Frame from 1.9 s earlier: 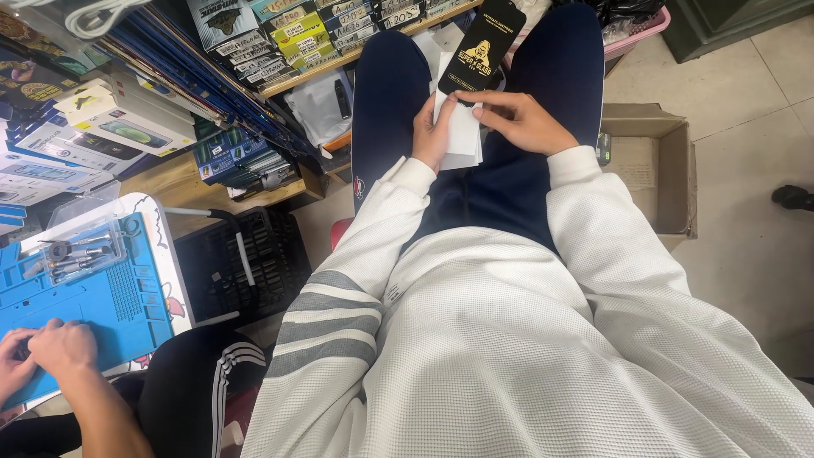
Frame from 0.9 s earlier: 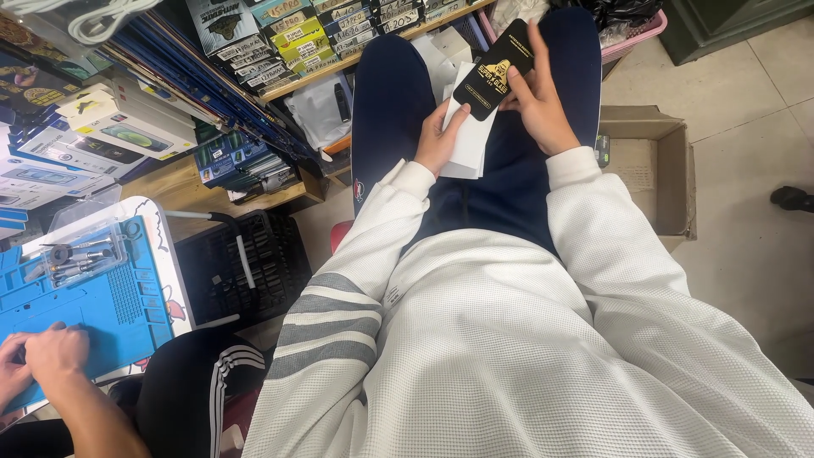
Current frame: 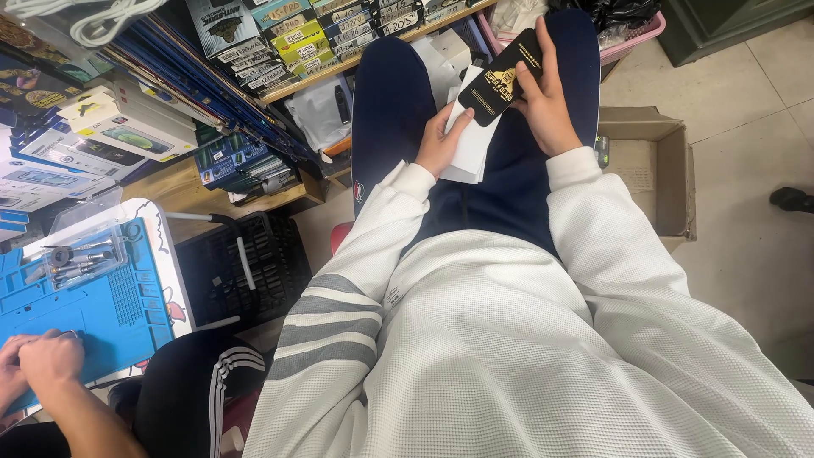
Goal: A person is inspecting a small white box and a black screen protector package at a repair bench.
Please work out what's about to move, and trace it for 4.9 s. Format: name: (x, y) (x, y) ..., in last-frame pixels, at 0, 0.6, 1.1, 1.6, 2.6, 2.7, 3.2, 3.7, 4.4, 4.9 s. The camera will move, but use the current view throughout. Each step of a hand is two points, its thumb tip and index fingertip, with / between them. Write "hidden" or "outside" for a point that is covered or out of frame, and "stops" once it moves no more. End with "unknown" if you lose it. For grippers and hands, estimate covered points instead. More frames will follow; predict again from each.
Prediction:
black screen protector with gold gorilla logo: (501, 78) (503, 71) (504, 76) (501, 67) (490, 66) (485, 62) (490, 67) (484, 64) (480, 58) (494, 68)
left hand: (471, 112)/(476, 106) (468, 110)/(474, 108) (470, 110)/(474, 104) (464, 107)/(470, 101) (457, 104)/(463, 99) (457, 100)/(461, 97) (460, 103)/(465, 98) (454, 101)/(459, 96) (452, 99)/(457, 94) (463, 105)/(469, 100)
right hand: (518, 62)/(539, 19) (467, 126)/(450, 94) (506, 72)/(522, 27) (473, 122)/(453, 97) (476, 111)/(462, 79) (473, 115)/(454, 92) (503, 76)/(503, 40) (490, 90)/(484, 56) (488, 93)/(473, 78) (495, 83)/(500, 38)

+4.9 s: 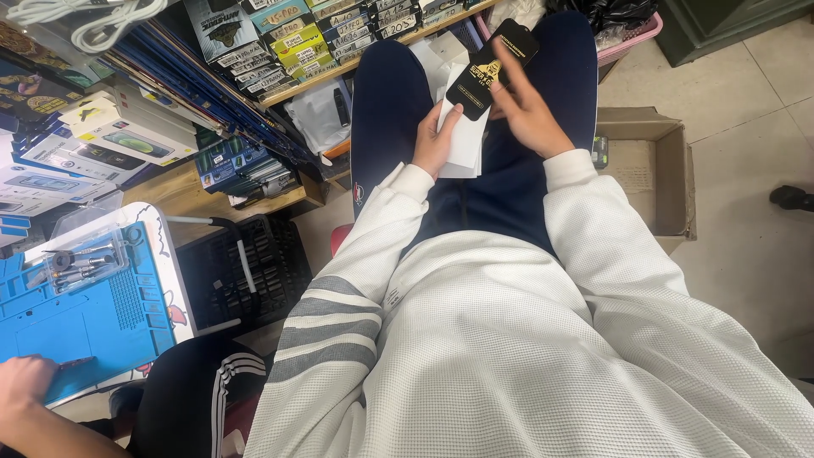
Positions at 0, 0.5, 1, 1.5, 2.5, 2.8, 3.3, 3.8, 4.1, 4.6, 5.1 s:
black screen protector with gold gorilla logo: (491, 70) (499, 72) (498, 68) (508, 66) (521, 49) (507, 65) (495, 86) (484, 87) hidden hidden hidden
white paper sleeve: (466, 129) (467, 131) (467, 130) (474, 128) (477, 143) (477, 144) (478, 145) (475, 145) (473, 144) (499, 110) (633, 123)
stack of white paper sleeves: (459, 158) (461, 159) (461, 159) (460, 161) (453, 104) (453, 104) (455, 102) (453, 101) (451, 102) (464, 139) (468, 134)
left hand: (460, 106)/(466, 101) (464, 109)/(470, 104) (462, 107)/(467, 101) (466, 107)/(474, 105) (470, 112)/(478, 112) stops
right hand: (492, 84)/(496, 40) (484, 96)/(468, 73) (514, 66)/(559, 22) (511, 73)/(508, 65) (518, 64)/(516, 69) (509, 72)/(501, 65) (504, 79)/(527, 35) (501, 79)/(492, 71) (490, 88)/(485, 98) (516, 73)/(527, 53) (654, 136)/(667, 133)

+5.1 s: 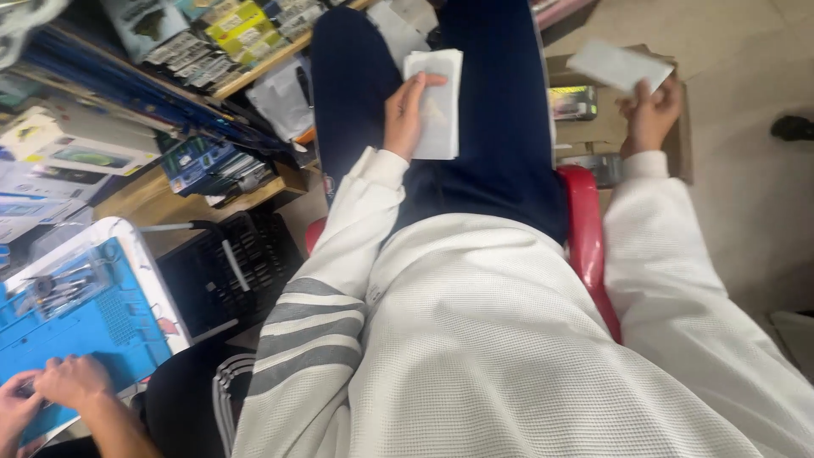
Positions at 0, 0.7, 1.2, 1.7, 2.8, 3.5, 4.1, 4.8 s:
stack of white paper sleeves: (434, 106) (440, 97) (446, 97) (447, 107) (441, 120) (433, 138) (432, 135) (429, 142)
black screen protector with gold gorilla logo: hidden hidden hidden hidden hidden (478, 34) (511, 3) (455, 38)
white paper sleeve: hidden hidden hidden hidden (453, 85) (453, 101) (442, 92) (436, 102)
left hand: (421, 75)/(444, 83) (427, 69)/(451, 77) (436, 63)/(456, 73) (442, 88)/(456, 75) (449, 86)/(443, 71) (448, 96)/(453, 85) (432, 86)/(436, 77) (428, 84)/(439, 80)
right hand: (643, 80)/(657, 75) (556, 178)/(558, 172) (543, 160)/(548, 151) outside (474, 46)/(479, 26) (494, 19)/(491, 27) outside (460, 42)/(446, 11)

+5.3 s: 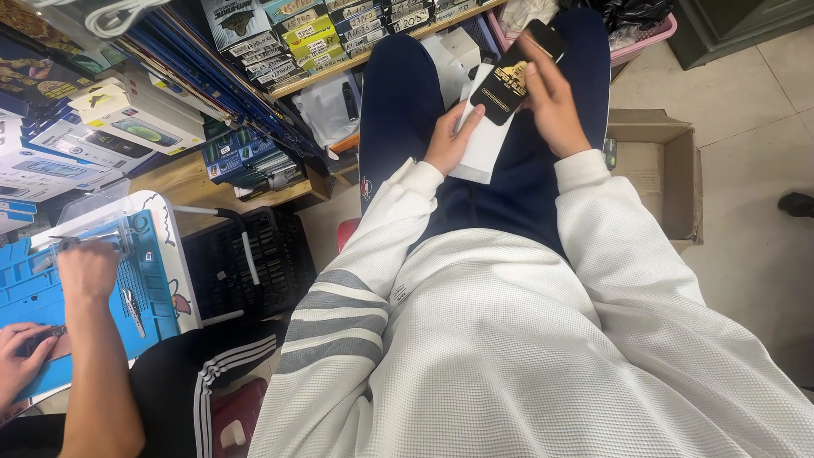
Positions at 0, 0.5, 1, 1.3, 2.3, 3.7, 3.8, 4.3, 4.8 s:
black screen protector with gold gorilla logo: (515, 71) (515, 64) (510, 66) (501, 59) (502, 60) (508, 67) (509, 70) (492, 56) (513, 72)
left hand: (482, 110)/(487, 104) (478, 107)/(485, 99) (476, 105)/(483, 102) (473, 100)/(480, 98) (471, 101)/(479, 99) (476, 104)/(483, 101) (478, 106)/(485, 102) (469, 95)/(474, 90) (481, 107)/(488, 105)
right hand: (527, 65)/(520, 39) (487, 110)/(466, 95) (511, 81)/(500, 53) (498, 92)/(481, 79) (519, 74)/(503, 55) (511, 83)/(498, 62) (527, 68)/(542, 26) (480, 116)/(468, 107) (526, 66)/(553, 21)

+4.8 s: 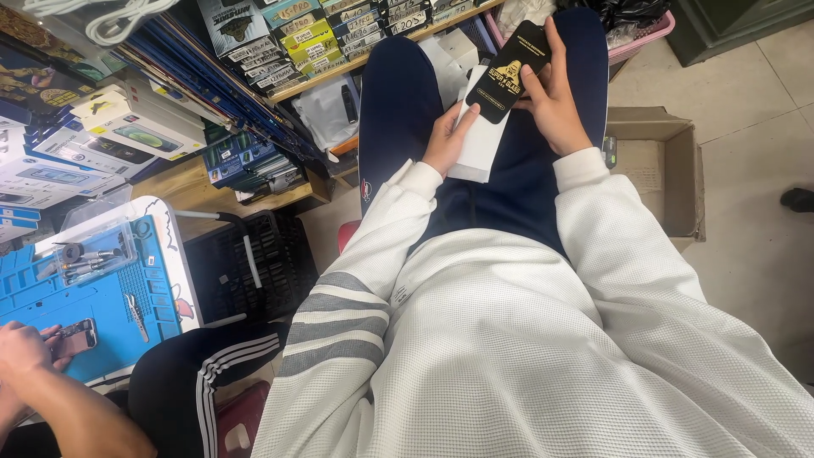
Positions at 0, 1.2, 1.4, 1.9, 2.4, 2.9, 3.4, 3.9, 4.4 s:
stack of white paper sleeves: (471, 160) (472, 161) (471, 159) (464, 99) (465, 98) (466, 97) (462, 96) (459, 95) (475, 130)
black screen protector with gold gorilla logo: (510, 71) (513, 68) (508, 77) (543, 48) (542, 46) (516, 70) (499, 78) hidden hidden
white paper sleeve: (482, 129) (485, 128) (480, 132) (487, 135) (487, 134) (487, 136) (484, 133) (483, 132) (564, 60)
right hand: (523, 66)/(549, 20) (524, 71)/(528, 60) (520, 77)/(524, 65) (557, 55)/(567, 46) (551, 55)/(563, 34) (524, 79)/(536, 50) (515, 86)/(512, 60) (500, 97)/(497, 91) (603, 46)/(618, 30)

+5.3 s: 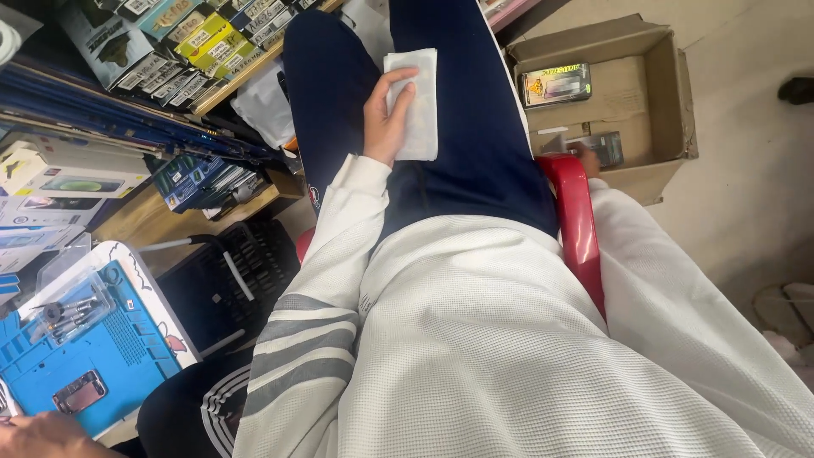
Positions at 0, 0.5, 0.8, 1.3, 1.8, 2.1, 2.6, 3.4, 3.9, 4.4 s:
stack of white paper sleeves: (412, 106) (409, 108) (413, 110) (415, 113) (404, 138) (410, 146) stops
white paper sleeve: hidden hidden hidden (419, 111) (419, 92) (422, 93) (418, 92) (433, 96) (425, 88) (417, 101)
black screen protector with large gold artwork: hidden hidden hidden hidden hidden hidden hidden (462, 34) outside (439, 43)
left hand: (411, 86)/(417, 74) (407, 89)/(413, 79) (408, 90)/(413, 73) (416, 97)/(404, 78) (411, 96)/(397, 73) (417, 97)/(419, 82) (414, 96)/(418, 84) (423, 103)/(425, 83) (413, 93)/(417, 79) (411, 93)/(420, 82)
right hand: (579, 153)/(585, 143) (566, 169)/(553, 161) (548, 116)/(545, 108) (463, 17)/(456, 17) (425, 48)/(426, 40) (437, 31)/(436, 46) (419, 58)/(422, 42) (465, 10)/(464, 18) outside (448, 24)/(440, 6)

